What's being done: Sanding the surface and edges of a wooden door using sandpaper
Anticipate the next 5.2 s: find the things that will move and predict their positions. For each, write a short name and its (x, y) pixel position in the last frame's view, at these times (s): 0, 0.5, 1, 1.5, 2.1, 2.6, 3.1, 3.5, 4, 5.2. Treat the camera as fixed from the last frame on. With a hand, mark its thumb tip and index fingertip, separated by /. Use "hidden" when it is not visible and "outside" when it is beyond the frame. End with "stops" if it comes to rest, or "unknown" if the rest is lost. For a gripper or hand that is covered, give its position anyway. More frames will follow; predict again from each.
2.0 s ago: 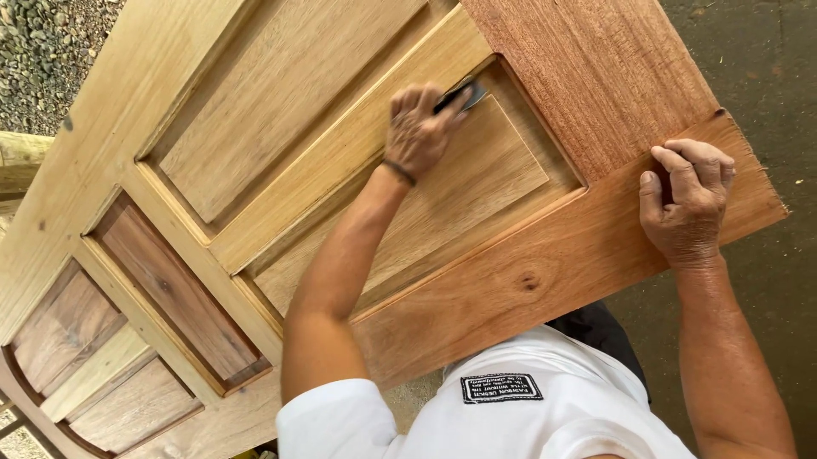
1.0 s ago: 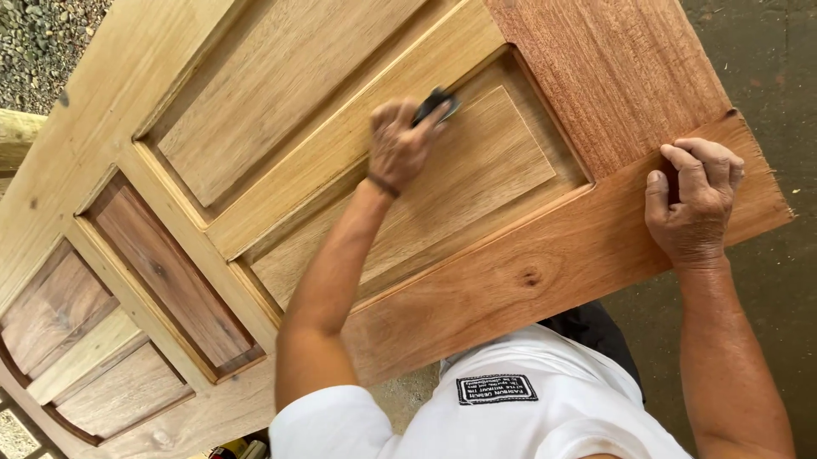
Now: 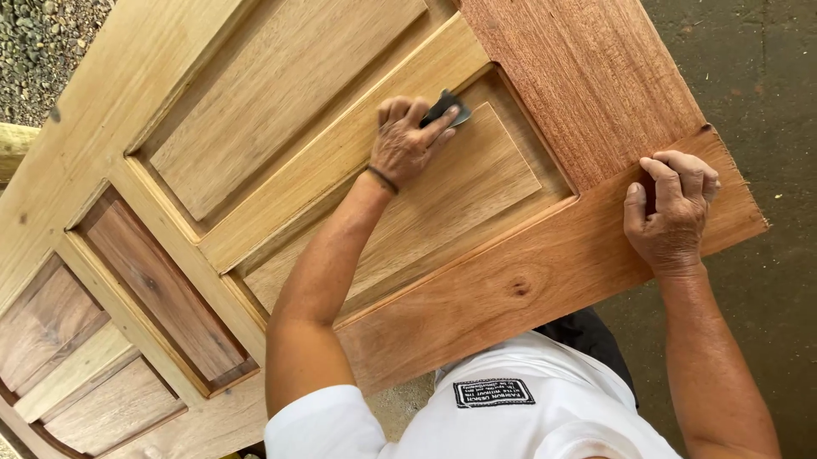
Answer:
dark folded sandpaper: (446, 112) (429, 125) (437, 120) (382, 162) (431, 126) (433, 117) (480, 86) (486, 82) (531, 165) (511, 115)
left hand: (452, 134)/(453, 112) (435, 149)/(440, 128) (443, 146)/(449, 126) (387, 176)/(387, 156) (422, 134)/(434, 119) (439, 136)/(440, 112) (474, 109)/(488, 93) (487, 105)/(495, 85) (568, 219)/(547, 184) (353, 226)/(338, 216)
right hand: (640, 183)/(645, 162) (639, 182)/(645, 163) (638, 184)/(644, 163) (637, 183)/(642, 161) (635, 183)/(640, 162) (636, 183)/(641, 162) (638, 183)/(646, 161) (640, 181)/(648, 159) (509, 185)/(522, 158) (507, 98)/(518, 117)

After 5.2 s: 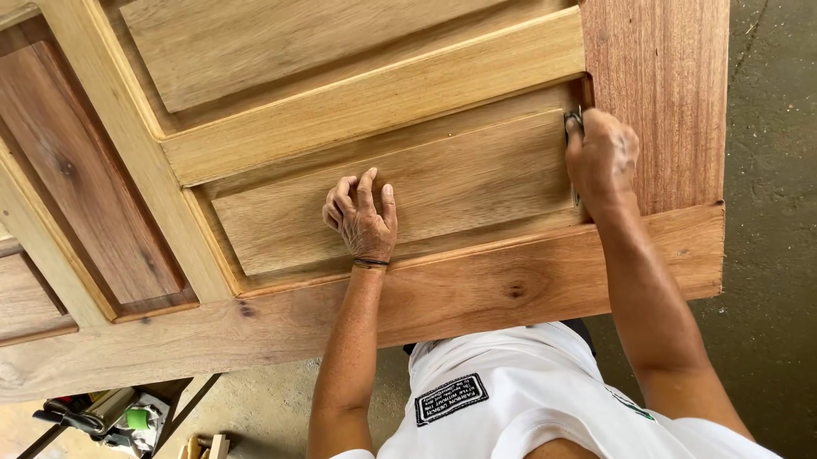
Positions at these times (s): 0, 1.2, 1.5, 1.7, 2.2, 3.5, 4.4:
dark folded sandpaper: (576, 135) (562, 105) (549, 111) (520, 119) (503, 120) (240, 185) (319, 163)
left hand: (386, 188)/(374, 172) (380, 197)/(366, 179) (295, 242)/(271, 236) (293, 240)/(268, 236) (293, 241)/(269, 237) (206, 287)/(182, 282) (206, 282)/(186, 277)
right hand: (580, 118)/(581, 140) (565, 113)/(556, 101) (547, 113)/(544, 112) (514, 118)/(512, 120) (501, 121)/(510, 126) (231, 193)/(232, 196) (292, 175)/(313, 176)

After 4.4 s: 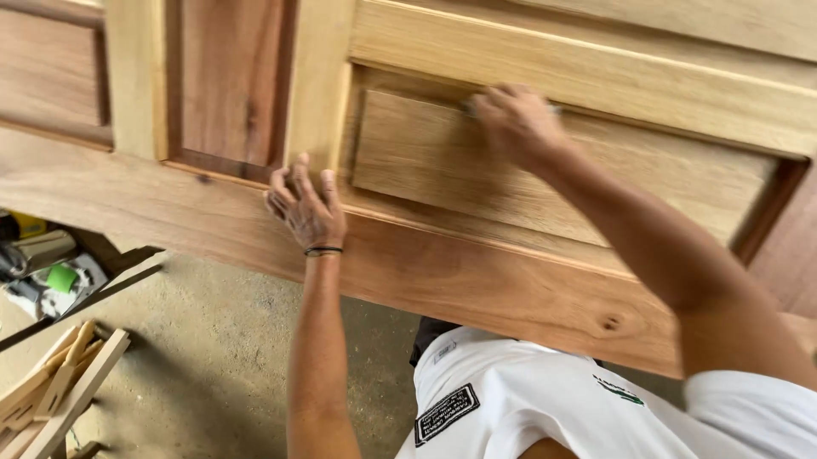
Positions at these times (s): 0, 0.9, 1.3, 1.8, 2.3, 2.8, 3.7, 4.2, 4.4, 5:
dark folded sandpaper: (508, 108) (734, 163) (729, 161) (553, 121) (663, 146) (438, 96) (685, 152) (573, 131) (727, 169) (739, 174)
left hand: (326, 170)/(300, 156) (331, 173)/(308, 157) (329, 171)/(308, 156) (333, 169)/(309, 155) (331, 169)/(306, 155) (325, 171)/(301, 157) (326, 170)/(305, 155) (447, 137)/(443, 121) (582, 136)/(582, 125) (646, 140)/(639, 130)
right hand: (474, 107)/(485, 119) (706, 178)/(705, 148) (694, 183)/(695, 148) (520, 146)/(519, 115) (628, 169)/(628, 142) (409, 91)/(416, 118) (670, 166)/(645, 144) (548, 148)/(539, 132) (703, 184)/(686, 153) (712, 201)/(715, 161)

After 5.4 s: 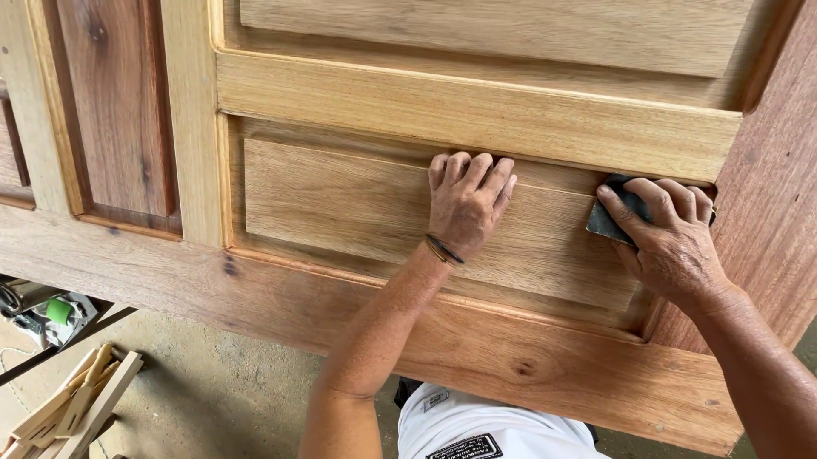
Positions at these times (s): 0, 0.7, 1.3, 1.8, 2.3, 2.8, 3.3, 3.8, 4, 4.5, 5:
dark folded sandpaper: (632, 208) (583, 200) (561, 194) (498, 179) (451, 168) (258, 142) (401, 164) (339, 151) (552, 189) (457, 169) (243, 139)
left hand: (514, 175)/(510, 162) (500, 166)/(500, 175) (189, 369)/(204, 378) (230, 300)/(230, 319) (229, 303)/(212, 326) (233, 308)/(212, 330) (227, 306)/(208, 327) (227, 306)/(220, 323) (230, 308)/(222, 323) (226, 303)/(209, 322) (227, 311)/(208, 331)
right hand: (611, 235)/(601, 194) (604, 238)/(584, 184) (560, 218)/(544, 176) (513, 197)/(471, 164) (462, 186)/(436, 160) (280, 153)/(242, 133) (440, 181)/(373, 154) (373, 164)/(322, 136) (574, 202)/(529, 173) (478, 187)/(443, 162) (276, 154)/(234, 130)

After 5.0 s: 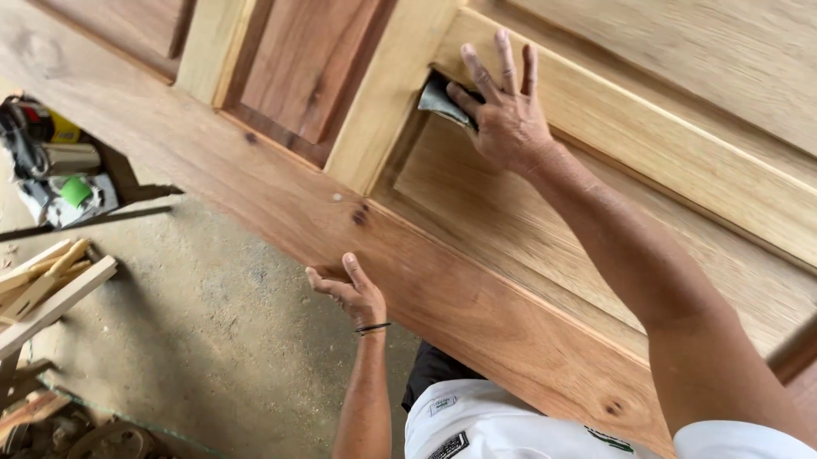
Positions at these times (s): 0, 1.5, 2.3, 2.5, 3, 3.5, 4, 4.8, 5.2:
dark folded sandpaper: (448, 101) (448, 104) (777, 280) (626, 197) (437, 101) (370, 149) (391, 148) (396, 146) (390, 159)
left hand: (348, 258)/(312, 271) (341, 259)/(307, 270) (342, 259)/(308, 268) (338, 256)/(304, 266) (325, 269)/(307, 282) (382, 136)/(378, 126) (411, 118)/(402, 117) (415, 113)/(400, 115) (412, 126)/(397, 124)
right hand: (471, 126)/(443, 88) (480, 122)/(440, 82) (773, 305)/(763, 271) (627, 219)/(614, 183) (429, 114)/(437, 96) (386, 233)/(398, 194) (516, 274)/(564, 263) stops

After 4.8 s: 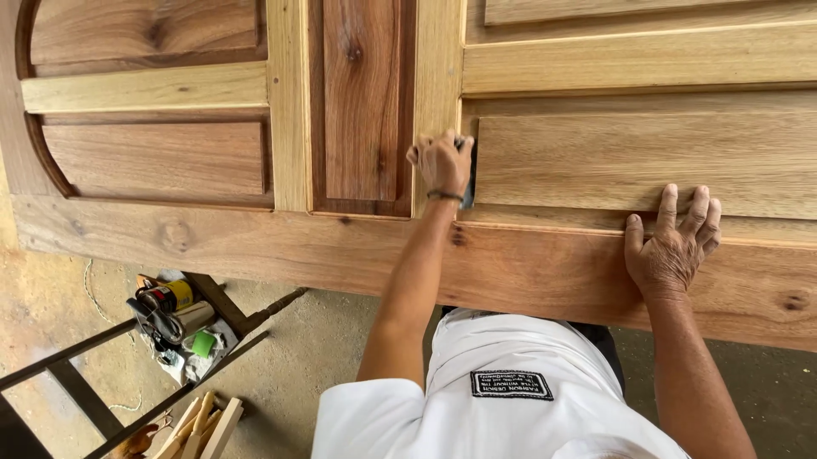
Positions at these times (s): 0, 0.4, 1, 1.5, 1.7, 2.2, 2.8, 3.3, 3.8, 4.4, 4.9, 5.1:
dark folded sandpaper: (467, 172) (466, 184) (465, 165) (457, 149) (463, 147) (490, 148) (483, 120) (484, 113) (483, 116) (482, 129) (485, 117) (481, 158)
left hand: (471, 139)/(460, 147) (473, 151)/(460, 155) (471, 133)/(457, 138) (453, 130)/(449, 119) (454, 123)/(456, 109) (502, 162)/(483, 142) (490, 141)/(482, 110) (499, 127)/(490, 110) (490, 129)/(491, 117) (492, 141)/(492, 126) (487, 130)/(496, 118) (487, 172)/(494, 159)

